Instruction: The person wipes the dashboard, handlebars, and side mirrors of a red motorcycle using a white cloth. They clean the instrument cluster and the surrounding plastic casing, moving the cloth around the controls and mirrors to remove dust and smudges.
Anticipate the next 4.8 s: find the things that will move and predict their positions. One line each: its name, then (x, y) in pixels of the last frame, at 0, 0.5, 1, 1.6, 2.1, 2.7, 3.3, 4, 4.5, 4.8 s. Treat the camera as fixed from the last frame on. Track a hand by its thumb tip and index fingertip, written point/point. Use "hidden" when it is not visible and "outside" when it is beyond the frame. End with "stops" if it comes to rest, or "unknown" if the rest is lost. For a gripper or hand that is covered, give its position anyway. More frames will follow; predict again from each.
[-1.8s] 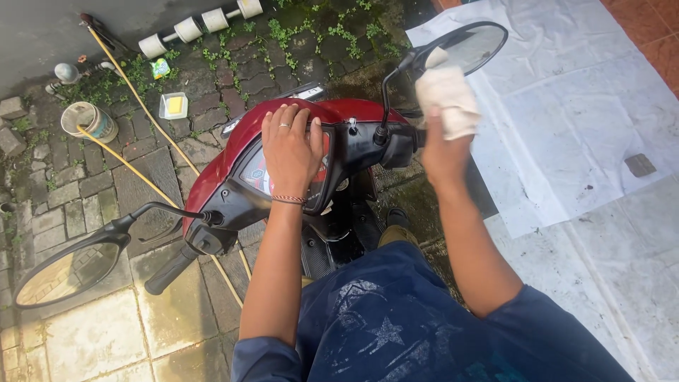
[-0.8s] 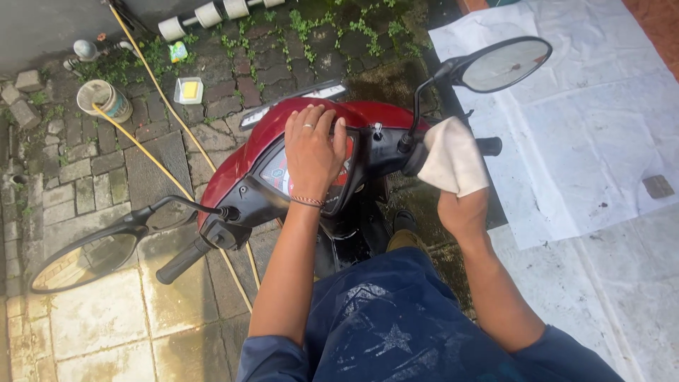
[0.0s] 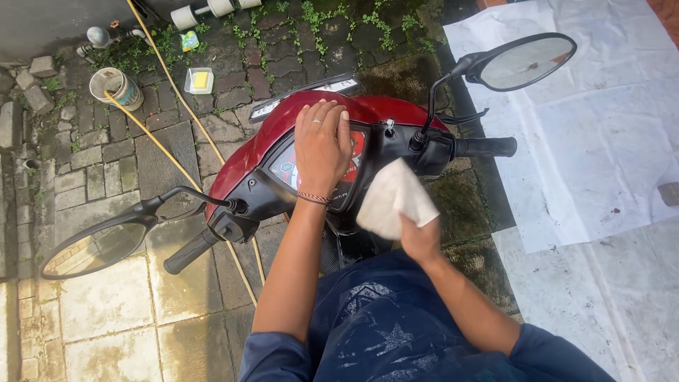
white cloth: (395, 199) (367, 203) (429, 124) (367, 201) (370, 160) (408, 128) (346, 236) (322, 159) (338, 143) (332, 165)
left hand: (345, 113)/(344, 108) (336, 112)/(342, 105) (334, 110)/(340, 105) (340, 117)/(340, 109) (279, 140)/(280, 128) (273, 159)/(254, 146) (269, 163)/(253, 146) (291, 183)/(255, 149) (296, 185)/(253, 146) (268, 211)/(241, 184)
right hand: (390, 215)/(407, 187) (371, 213)/(366, 183) (406, 156)/(406, 116) (387, 208)/(375, 184) (346, 180)/(349, 157) (390, 163)/(385, 139) (350, 255)/(339, 227) (318, 170)/(293, 153) (340, 164)/(308, 136) (336, 181)/(301, 167)

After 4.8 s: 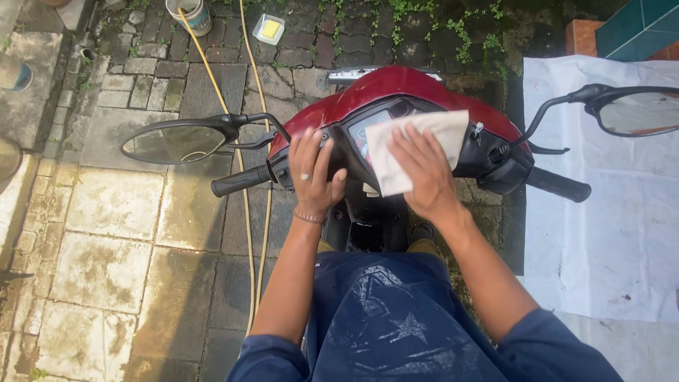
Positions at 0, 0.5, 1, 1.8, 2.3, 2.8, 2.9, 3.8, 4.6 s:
white cloth: (416, 149) (469, 157) (366, 154) (367, 153) (368, 160) (372, 209) (367, 179) (383, 194) (363, 211)
left hand: (345, 168)/(329, 133) (323, 144)/(302, 127) (299, 148)/(303, 130) (294, 153)/(303, 135) (298, 153)/(306, 137) (289, 160)/(304, 137) stops
right hand: (412, 165)/(387, 139) (455, 170)/(473, 143) (354, 165)/(333, 153) (349, 156)/(330, 137) (353, 164)/(337, 153) (392, 208)/(367, 188) (381, 181)/(361, 157) (377, 203)/(359, 186) (359, 213)/(345, 203)

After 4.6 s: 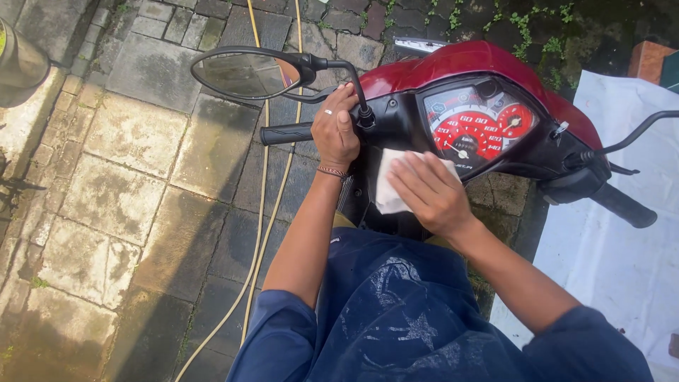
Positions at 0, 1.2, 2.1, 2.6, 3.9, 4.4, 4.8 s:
white cloth: (408, 180) (454, 222) (540, 208) (511, 216) (410, 150) (369, 115) (379, 155)
left hand: (343, 113)/(361, 95) (342, 110)/(364, 96) (359, 113)/(353, 82) (365, 115)/(362, 87) (313, 126)/(320, 107) (305, 124)/(319, 105) (299, 126)/(319, 107)
right hand: (404, 182)/(390, 169) (461, 216)/(454, 204) (532, 202)/(549, 193) (503, 208)/(523, 196) (403, 160)/(382, 125) (346, 110)/(341, 93) (373, 156)/(357, 137)

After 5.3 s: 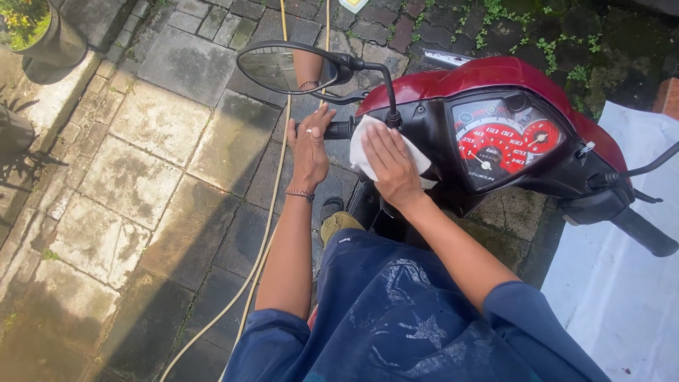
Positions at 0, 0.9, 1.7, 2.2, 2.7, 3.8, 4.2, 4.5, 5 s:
white cloth: (382, 149) (299, 151) (271, 133) (324, 154) (336, 136) (339, 77) (387, 92) (397, 151) (484, 266)
left hand: (315, 130)/(336, 112) (322, 161)/(317, 159) (312, 147)/(294, 126) (307, 166)/(313, 158) (354, 150)/(338, 135) (371, 101)/(351, 74) (411, 108)/(412, 79) (428, 180)/(427, 152) (479, 252)/(483, 249)
right hand: (382, 155)/(361, 136) (420, 132)/(438, 101) (352, 148)/(338, 138) (358, 137)/(345, 119) (355, 151)/(348, 117) (429, 79)/(375, 62) (458, 128)/(429, 99) (446, 231)/(441, 209) (502, 297)/(492, 235)

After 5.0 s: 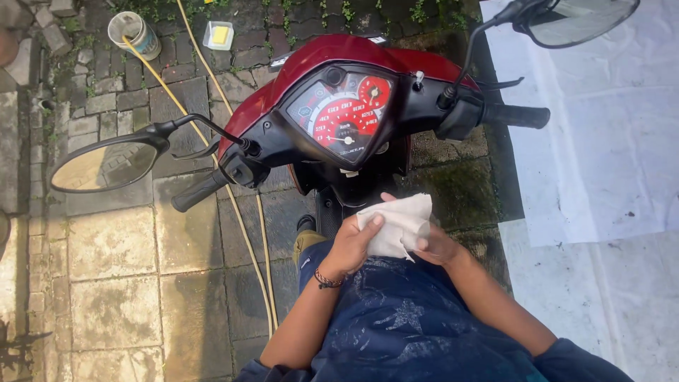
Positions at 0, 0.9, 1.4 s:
white cloth: (395, 225) (392, 156) (396, 128)
left hand: (381, 216)/(387, 211) (317, 93)/(303, 69) (315, 96)/(299, 70)
right hand: (416, 245)/(396, 192) (394, 159)/(396, 146) (403, 142)/(401, 115)

